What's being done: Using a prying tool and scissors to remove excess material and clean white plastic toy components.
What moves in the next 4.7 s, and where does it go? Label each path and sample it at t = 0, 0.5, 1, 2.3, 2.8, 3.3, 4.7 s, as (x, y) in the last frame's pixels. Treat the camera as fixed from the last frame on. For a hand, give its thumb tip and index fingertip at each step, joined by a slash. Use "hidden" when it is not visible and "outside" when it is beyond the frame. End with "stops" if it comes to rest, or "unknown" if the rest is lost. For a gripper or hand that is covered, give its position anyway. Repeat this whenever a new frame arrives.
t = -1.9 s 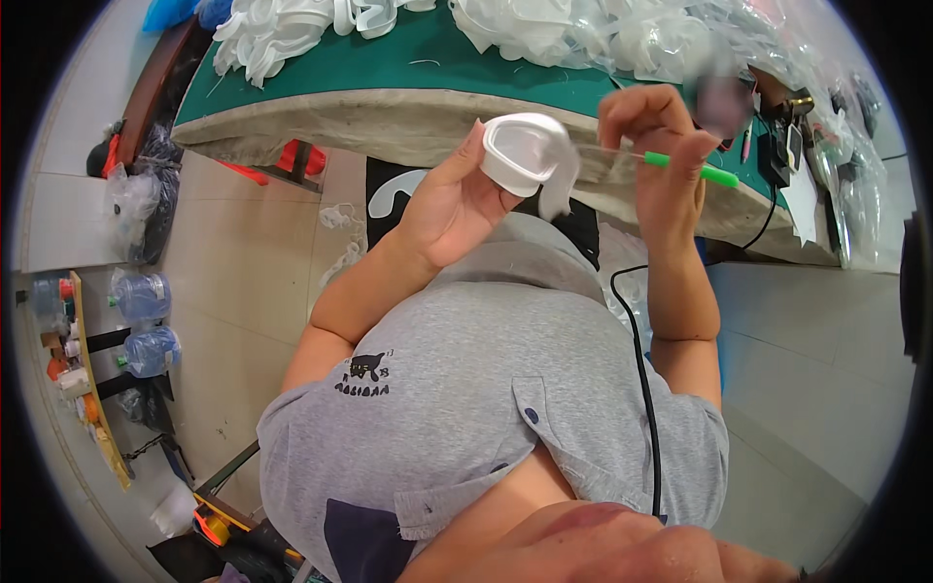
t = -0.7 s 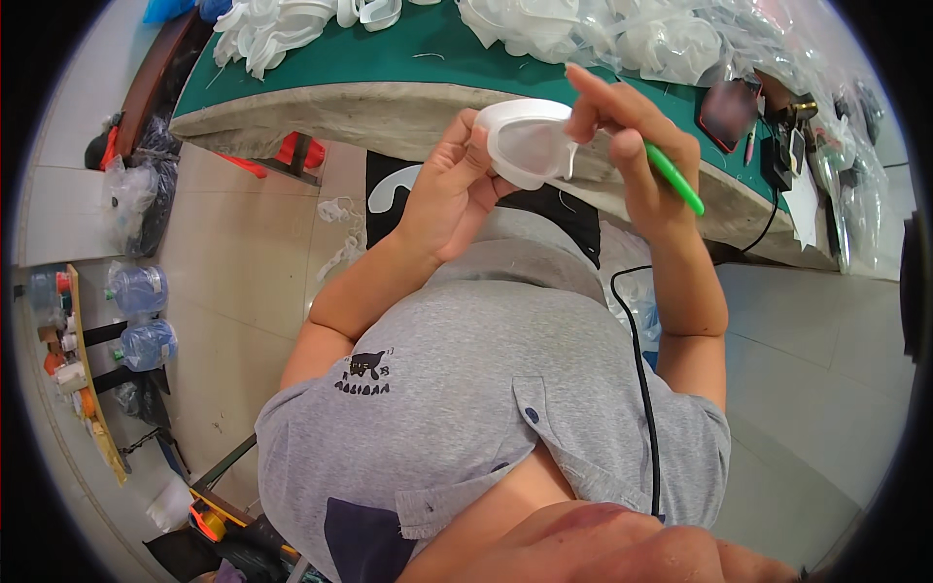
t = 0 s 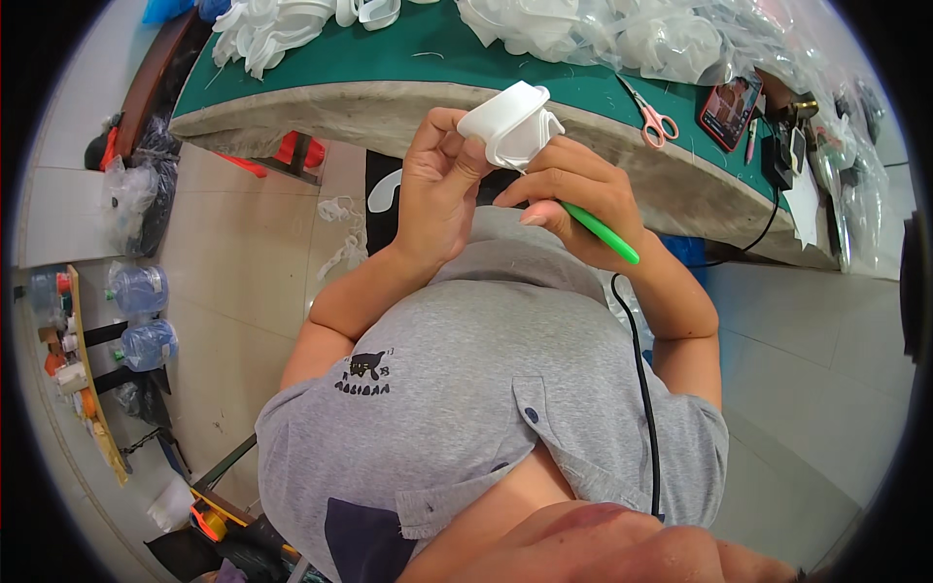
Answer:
green-handled prying tool: (596, 229) (652, 155) (650, 136) (626, 193) (654, 147) (596, 165) (713, 284)
white plastic goggle frame: (510, 124) (498, 125) (562, 165) (509, 137) (466, 132) (480, 130) hidden
translucent lens-shaped plastic scrap: (525, 140) (571, 99) (578, 78) (579, 82) (580, 154) (550, 207) hidden
left hand: (476, 140)/(477, 125) (456, 129)/(458, 116) (485, 183)/(523, 175) (482, 118)/(530, 155) (408, 95)/(462, 114) (427, 92)/(472, 103) (469, 198)/(488, 190)
right hand: (516, 235)/(514, 198) (601, 108)/(595, 118) (567, 113)/(604, 118) (565, 150)/(608, 155) (587, 108)/(622, 123) (545, 161)/(578, 153) (700, 271)/(707, 285)

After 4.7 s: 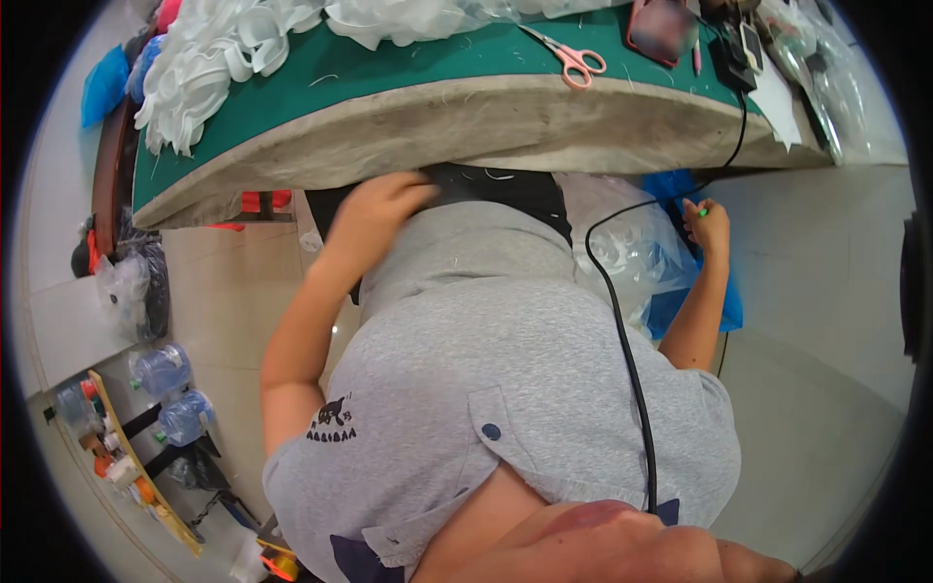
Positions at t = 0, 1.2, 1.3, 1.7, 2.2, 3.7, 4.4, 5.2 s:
green-handled prying tool: (703, 211) (638, 139) (561, 108) (457, 152) (502, 62) (428, 155) outside outside
white plastic goggle frame: hidden (311, 53) (364, 61) (368, 87) (240, 140) (322, 124) (286, 144) (268, 181)
translucent lens-shaped plastic scrap: hidden (299, 46) (355, 55) (294, 95) (233, 149) (338, 122) (446, 25) hidden
left hand: (408, 204)/(424, 190) (252, 50)/(270, 42) (288, 66)/(308, 55) (370, 111)/(363, 124) (210, 206)/(196, 169) (296, 146)/(310, 121) (223, 167)/(246, 154) (234, 174)/(283, 113)
right hand: (685, 201)/(697, 215) (601, 95)/(566, 78) (503, 73)/(502, 62) (408, 117)/(395, 96) (465, 30)/(470, 24) (353, 154)/(339, 142) outside outside

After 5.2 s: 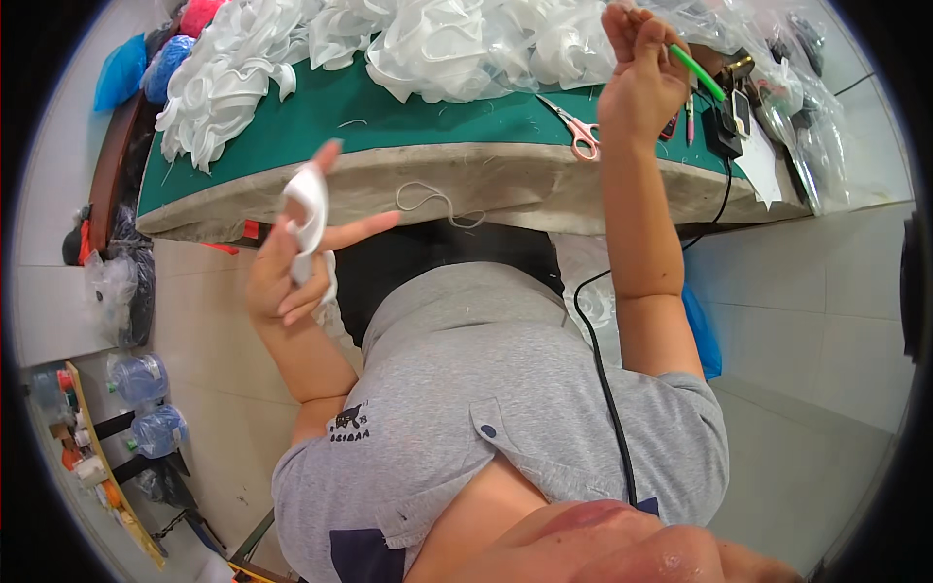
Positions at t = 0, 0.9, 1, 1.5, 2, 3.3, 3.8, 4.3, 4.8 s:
green-handled prying tool: (695, 70) (461, 236) (445, 236) (485, 268) (481, 199) (464, 197) (454, 201) (456, 209) (503, 165)
white plastic goggle frame: (306, 219) (390, 233) (391, 244) (398, 231) (386, 226) (393, 218) (394, 226) (395, 224) (370, 205)
left hand: (276, 206)/(324, 155) (372, 178)/(385, 183) (371, 181)/(388, 185) (369, 178)/(390, 185) (351, 175)/(374, 187) (340, 176)/(368, 182) (333, 175)/(362, 183) (341, 177)/(367, 185) (293, 179)/(324, 179)
right hand: (671, 38)/(658, 31) (416, 207)/(400, 193) (411, 209)/(391, 192) (434, 232)/(421, 220) (422, 179)/(412, 168) (419, 171)/(394, 157) (402, 176)/(391, 158) (412, 176)/(388, 154) (437, 148)/(431, 150)

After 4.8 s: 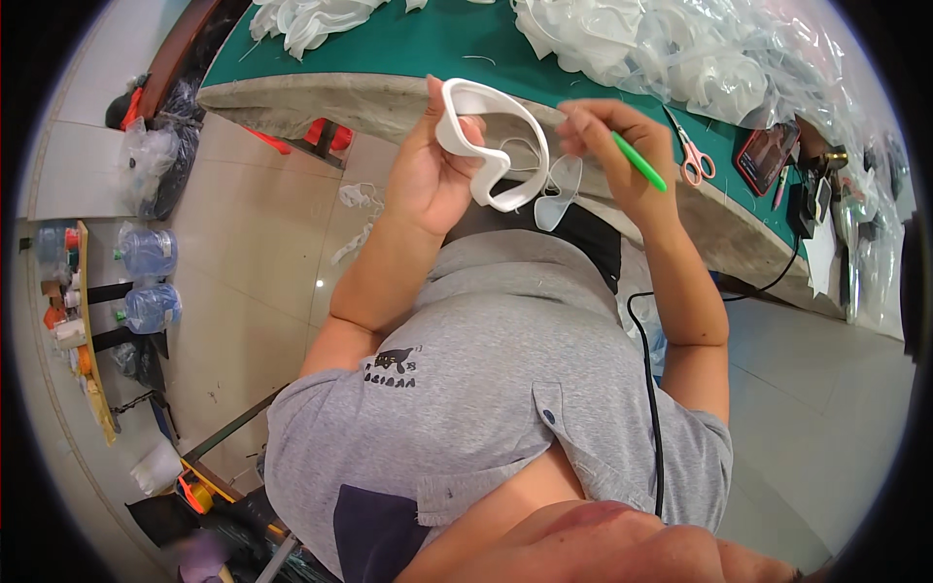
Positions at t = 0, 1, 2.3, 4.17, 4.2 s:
green-handled prying tool: (634, 159) (599, 196) (606, 225) (749, 287) (748, 282)
white plastic goggle frame: (491, 143) (447, 124) (457, 145) hidden hidden
left hand: (416, 86)/(451, 98) (356, 87)/(390, 81) (400, 146)/(419, 87) outside outside
right hand: (579, 116)/(567, 115) (548, 177)/(554, 173) (588, 204)/(589, 193) (727, 256)/(721, 257) (724, 250)/(718, 249)

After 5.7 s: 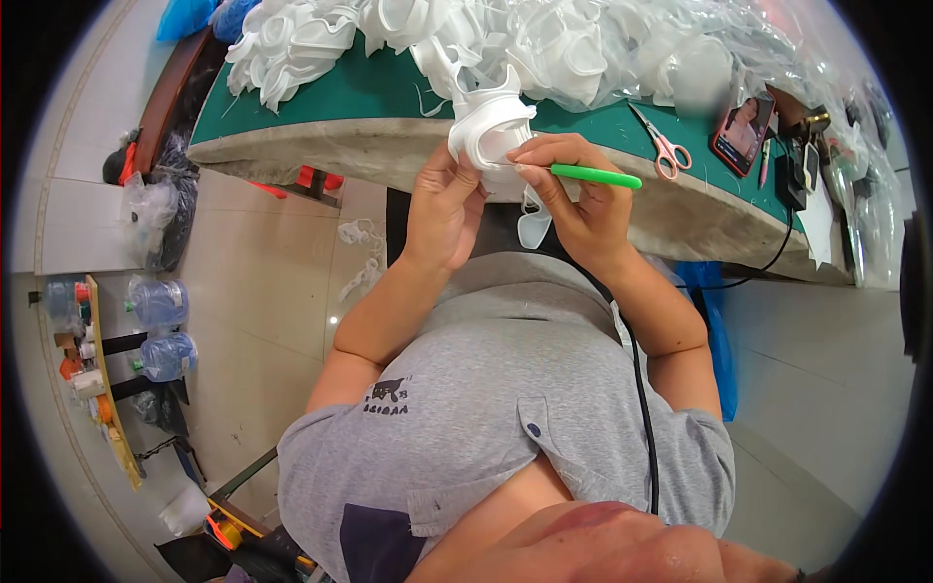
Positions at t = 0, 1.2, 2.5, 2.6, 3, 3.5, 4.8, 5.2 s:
green-handled prying tool: (590, 175) (507, 175) (544, 167) (548, 141) (550, 153) (525, 182) (538, 147) (608, 170)
white plastic goggle frame with wide skirt: (493, 136) (491, 133) (490, 133) (487, 133) (469, 127) (461, 133) (475, 137) (465, 134)
translucent lens-shaped plastic scrap: (499, 143) hidden (499, 140) (496, 138) (471, 127) (462, 127) (480, 136) (464, 124)
left hand: (469, 155)/(481, 128) (490, 158)/(490, 134) (473, 162)/(478, 129) (468, 160)/(474, 129) (423, 146)/(432, 112) (419, 141)/(432, 107) (440, 137)/(447, 113) (425, 136)/(434, 108)
right hand: (527, 170)/(525, 159) (508, 162)/(505, 151) (510, 174)/(517, 162) (510, 166)/(522, 160) (531, 168)/(540, 159) (530, 201)/(528, 187) (493, 167)/(502, 160) (545, 170)/(561, 174)

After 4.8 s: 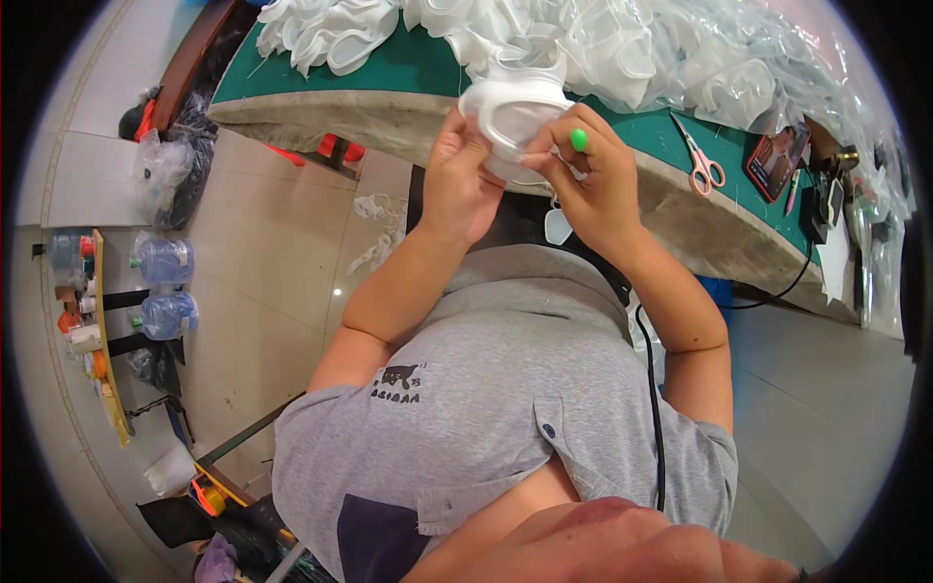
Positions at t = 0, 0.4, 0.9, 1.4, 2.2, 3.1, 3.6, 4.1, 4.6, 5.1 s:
green-handled prying tool: (579, 140) (645, 173) (626, 105) (630, 101) (577, 221) (861, 233) (704, 144) (593, 190) (737, 165) (773, 174)
white plastic goggle frame with wide skirt: (515, 121) (504, 117) (500, 116) (514, 112) (519, 121) (431, 101) (494, 113) (506, 122) (477, 91) (515, 152)
translucent lens-shaped plastic scrap: (520, 121) (504, 107) (495, 96) (513, 99) (531, 109) (430, 95) (497, 115) (519, 125) (627, 72) (646, 122)
left hand: (478, 117)/(487, 94) (463, 114)/(475, 87) (444, 115)/(481, 90) (446, 123)/(464, 83) (492, 133)/(499, 94) (401, 109)/(408, 80) (462, 110)/(474, 92) (487, 122)/(492, 110) (402, 120)/(402, 100) (468, 90)/(545, 77)
right hand: (531, 154)/(541, 148) (583, 164)/(598, 171) (594, 109)/(565, 133) (593, 100)/(575, 119) (560, 159)/(567, 131) (831, 179)/(816, 179) (632, 132)/(613, 143) (537, 163)/(540, 150) (707, 110)/(708, 98) (747, 142)/(737, 131)

